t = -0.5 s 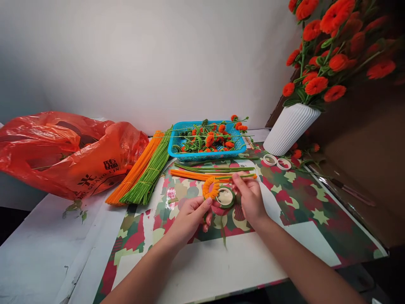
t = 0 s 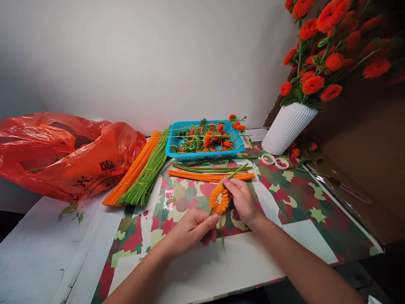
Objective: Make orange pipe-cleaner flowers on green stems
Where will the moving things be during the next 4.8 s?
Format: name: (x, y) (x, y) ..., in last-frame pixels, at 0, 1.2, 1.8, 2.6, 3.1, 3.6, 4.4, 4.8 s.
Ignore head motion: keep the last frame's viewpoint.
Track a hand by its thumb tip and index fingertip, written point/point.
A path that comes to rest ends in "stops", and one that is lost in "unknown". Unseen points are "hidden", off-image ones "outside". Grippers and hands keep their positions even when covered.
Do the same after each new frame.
orange pipe-cleaner flower with green stem: (219, 199) (218, 219) (221, 220) (211, 200) (215, 199) (221, 200) stops
left hand: (222, 215)/(216, 248) (222, 206)/(215, 225) (225, 210)/(222, 228) (217, 204)/(218, 209) (216, 207)/(211, 228) (218, 214)/(208, 236) (215, 214)/(207, 237) (215, 214)/(204, 240)
right hand: (223, 176)/(225, 192) (218, 180)/(211, 189) (227, 173)/(221, 181) (217, 183)/(214, 189) (218, 181)/(214, 189) (223, 176)/(220, 183) (210, 204)/(213, 207) (212, 202)/(215, 203)

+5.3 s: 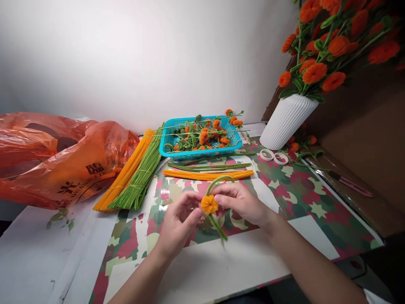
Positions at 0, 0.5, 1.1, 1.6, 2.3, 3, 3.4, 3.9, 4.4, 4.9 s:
orange pipe-cleaner flower with green stem: (209, 204) (205, 200) (202, 195) (201, 196) (202, 199) (197, 197) (197, 196) (193, 194) (196, 201) (202, 203)
left hand: (205, 207)/(205, 206) (206, 202)/(205, 200) (203, 198)/(200, 192) (204, 199)/(201, 195) (200, 193)/(199, 184) (194, 191)/(192, 190) (201, 196)/(199, 192) (196, 192)/(192, 189) (202, 196)/(204, 193) (206, 197)/(210, 197)
right hand: (213, 198)/(207, 202) (206, 198)/(205, 200) (205, 198)/(203, 191) (206, 198)/(201, 196) (203, 201)/(200, 195) (206, 202)/(204, 203) (201, 200)/(202, 199) (204, 197)/(204, 200) (214, 184)/(209, 184) (212, 186)/(213, 195)

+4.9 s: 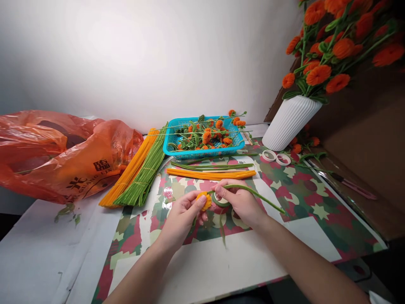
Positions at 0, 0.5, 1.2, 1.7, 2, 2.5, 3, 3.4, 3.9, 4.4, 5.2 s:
orange pipe-cleaner flower with green stem: (204, 201) (210, 200) (216, 193) (221, 197) (225, 191) (223, 186) (213, 198) (217, 201) (213, 205) (204, 199) (201, 199)
left hand: (209, 195)/(213, 196) (211, 197)/(214, 203) (214, 202)/(211, 213) (216, 207)/(211, 220) (214, 208)/(207, 222) (212, 205)/(207, 215) (213, 206)/(213, 222) (212, 212)/(208, 229) (212, 206)/(214, 206) (199, 197)/(202, 191) (195, 190)/(195, 190)
right hand: (215, 184)/(216, 194) (216, 184)/(215, 189) (222, 180)/(221, 179) (209, 203)/(210, 206) (213, 195)/(215, 195) (223, 182)/(217, 185) (215, 187)/(217, 189) (220, 183)/(220, 185) (213, 195)/(210, 192) (216, 204)/(205, 207) (208, 203)/(211, 197)

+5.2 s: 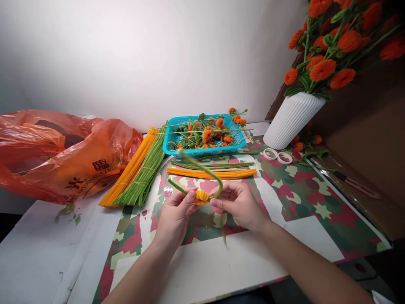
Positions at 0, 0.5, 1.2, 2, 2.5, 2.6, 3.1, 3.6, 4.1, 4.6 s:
orange pipe-cleaner flower with green stem: (201, 198) (203, 209) (201, 201) (200, 210) (199, 210) (200, 210) (204, 212) (209, 212) (206, 205) (206, 199)
left hand: (194, 190)/(194, 189) (201, 194)/(201, 201) (208, 202)/(208, 213) (203, 192)/(200, 210) (200, 194)/(200, 212) (198, 195)/(200, 213) (203, 193)/(200, 214) (209, 199)/(207, 216) (214, 206)/(215, 215) (206, 205)/(209, 204)
right hand: (208, 203)/(211, 197) (212, 205)/(212, 203) (209, 205)/(208, 214) (206, 212)/(202, 210) (210, 210)/(205, 216) (207, 214)/(203, 219) (207, 214)/(211, 210) (211, 213)/(216, 221) (211, 208)/(221, 217) (213, 204)/(220, 213)

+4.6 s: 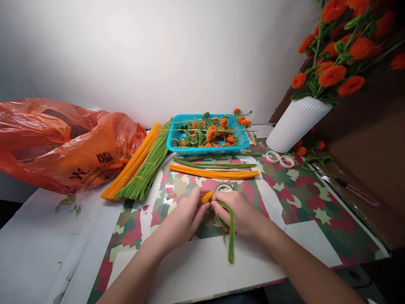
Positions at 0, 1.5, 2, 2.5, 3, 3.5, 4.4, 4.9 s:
orange pipe-cleaner flower with green stem: (208, 198) (215, 215) (212, 213) (210, 210) (213, 197) (210, 198) (215, 209) (213, 206)
left hand: (208, 203)/(211, 202) (214, 217)/(227, 209) (216, 225)/(215, 201) (213, 213)/(217, 199) (207, 202)/(211, 198) (207, 195)/(208, 193) (217, 202)/(214, 199) (212, 199)/(211, 202)
right hand: (214, 203)/(221, 212) (216, 212)/(230, 217) (212, 210)/(210, 218) (213, 206)/(210, 216) (218, 202)/(220, 212) (218, 199)/(217, 202) (212, 196)/(211, 201) (214, 198)/(213, 190)

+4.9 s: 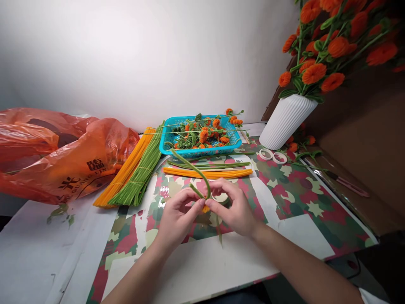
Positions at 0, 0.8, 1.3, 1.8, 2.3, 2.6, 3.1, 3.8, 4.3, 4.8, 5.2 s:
orange pipe-cleaner flower with green stem: (207, 207) (209, 208) (202, 204) (202, 203) (202, 199) (200, 196) (200, 199) (198, 195) (198, 197) (204, 216) (208, 203)
left hand: (205, 199)/(205, 203) (207, 202)/(210, 205) (203, 198)/(202, 205) (202, 196)/(203, 202) (199, 203)/(203, 195) (198, 193)/(201, 190) (197, 209)/(201, 207) (197, 193)/(199, 194) (197, 198)/(198, 202) (208, 198)/(212, 204) (207, 203)/(209, 203)
right hand: (208, 199)/(206, 191) (208, 191)/(206, 190) (210, 206)/(199, 213) (205, 204)/(205, 206) (212, 201)/(205, 205) (214, 201)/(202, 204) (205, 201)/(220, 204) (208, 199)/(199, 201) (202, 203)/(206, 208) (200, 204)/(196, 204) (208, 195)/(207, 199)

